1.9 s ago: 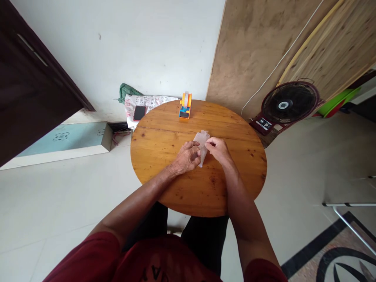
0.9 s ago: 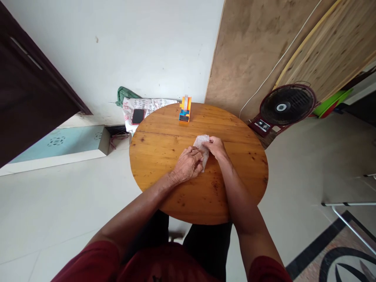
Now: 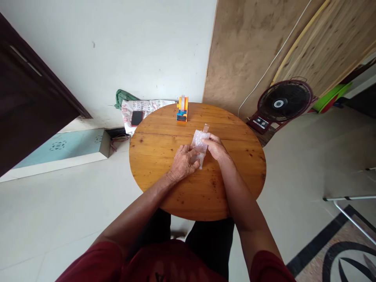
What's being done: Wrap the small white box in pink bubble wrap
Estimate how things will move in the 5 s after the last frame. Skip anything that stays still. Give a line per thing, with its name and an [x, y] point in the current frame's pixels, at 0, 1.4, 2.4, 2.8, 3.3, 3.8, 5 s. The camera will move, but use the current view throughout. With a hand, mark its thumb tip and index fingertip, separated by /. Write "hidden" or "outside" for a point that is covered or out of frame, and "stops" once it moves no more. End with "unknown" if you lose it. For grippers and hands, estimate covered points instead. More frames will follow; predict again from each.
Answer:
left hand: [197, 161]/[199, 155] [198, 158]/[189, 145] [198, 158]/[197, 150] [198, 158]/[199, 154] [199, 158]/[200, 153] [198, 158]/[203, 149] [199, 157]/[199, 156]
right hand: [201, 140]/[201, 138] [202, 144]/[203, 141] [202, 148]/[207, 153] [203, 146]/[203, 150] [201, 148]/[199, 150] [201, 153]/[196, 150] [198, 139]/[202, 141]

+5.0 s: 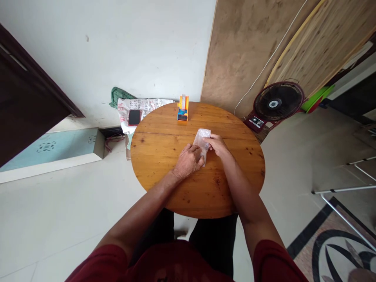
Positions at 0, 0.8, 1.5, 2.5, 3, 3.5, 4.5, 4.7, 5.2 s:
pink bubble wrap sheet: [202, 143] [204, 144] [200, 151] [196, 162] [201, 155] [200, 152] [198, 154] [198, 154] [202, 149]
left hand: [203, 156]/[202, 155] [201, 157]/[201, 152] [201, 156]/[197, 143] [190, 167]/[200, 151] [199, 157]/[199, 153] [200, 149]/[202, 145] [197, 145]/[193, 148] [198, 145]/[194, 147] [206, 151]/[208, 148]
right hand: [201, 138]/[204, 140] [204, 141]/[205, 140] [201, 151]/[202, 150] [200, 170]/[196, 156] [200, 164]/[200, 147] [202, 152]/[201, 144] [201, 153]/[203, 142] [202, 152]/[203, 143] [208, 148]/[208, 140]

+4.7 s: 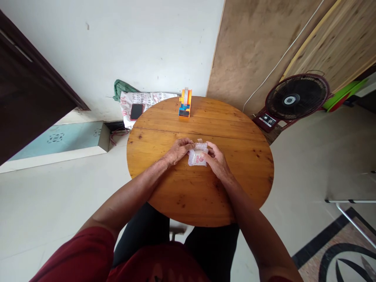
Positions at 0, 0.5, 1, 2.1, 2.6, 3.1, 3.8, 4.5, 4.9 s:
pink bubble wrap sheet: [197, 154] [201, 150] [201, 150] [205, 156] [201, 157] [199, 158] [201, 152] [199, 153] [199, 155]
left hand: [198, 145]/[193, 146] [205, 152]/[209, 148] [204, 152]/[206, 148] [209, 163]/[211, 154] [206, 154]/[208, 151] [203, 146]/[206, 151] [200, 143]/[207, 145] [200, 149]/[200, 141] [202, 151]/[201, 147]
right hand: [202, 153]/[204, 142] [208, 148]/[210, 139] [209, 149]/[212, 138] [216, 145]/[213, 146] [211, 150]/[207, 152] [209, 156]/[201, 150] [203, 160]/[214, 136] [200, 160]/[204, 143] [202, 159]/[200, 147]

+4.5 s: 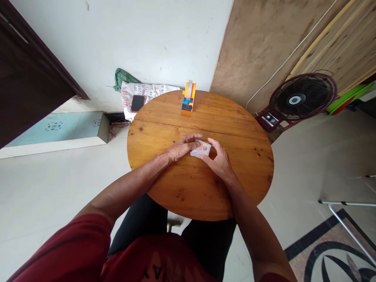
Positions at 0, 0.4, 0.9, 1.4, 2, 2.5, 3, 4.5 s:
left hand: [202, 145]/[202, 137] [204, 147]/[203, 143] [203, 146]/[202, 141] [202, 146]/[200, 142] [204, 148]/[200, 143] [199, 157]/[204, 139] [197, 157]/[200, 139] [195, 156]/[199, 142]
right hand: [202, 155]/[206, 139] [203, 155]/[202, 143] [203, 158]/[213, 132] [204, 157]/[207, 137] [204, 158]/[208, 138] [205, 157]/[207, 139] [205, 159]/[208, 139] [205, 159]/[206, 142]

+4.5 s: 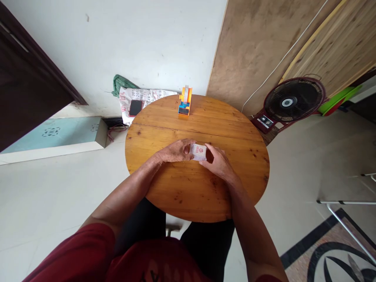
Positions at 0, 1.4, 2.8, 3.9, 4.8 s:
left hand: [193, 158]/[196, 144] [193, 157]/[198, 147] [196, 151]/[194, 142] [196, 149]/[195, 144] [194, 145]/[192, 146]
right hand: [202, 161]/[203, 144] [201, 160]/[200, 144] [207, 153]/[207, 141] [202, 159]/[203, 142] [202, 155]/[203, 147]

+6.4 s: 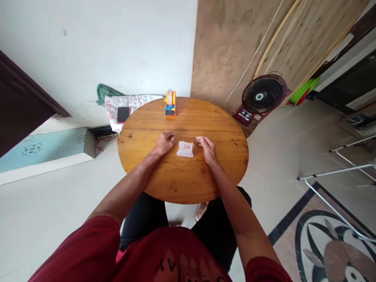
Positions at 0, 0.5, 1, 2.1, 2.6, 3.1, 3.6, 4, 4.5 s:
left hand: [177, 138]/[177, 140] [179, 140]/[180, 142] [181, 143]/[181, 145] [187, 152]/[187, 138] [186, 152]/[189, 136] [186, 144]/[187, 141] [185, 139]/[181, 144] [183, 137]/[181, 142] [180, 134]/[177, 140]
right hand: [201, 138]/[196, 138] [192, 146]/[193, 139] [188, 146]/[188, 141] [191, 136]/[191, 138] [193, 126]/[193, 130] [193, 117]/[194, 121] [193, 126]/[192, 128] [184, 142]/[186, 143] [196, 137]/[197, 140]

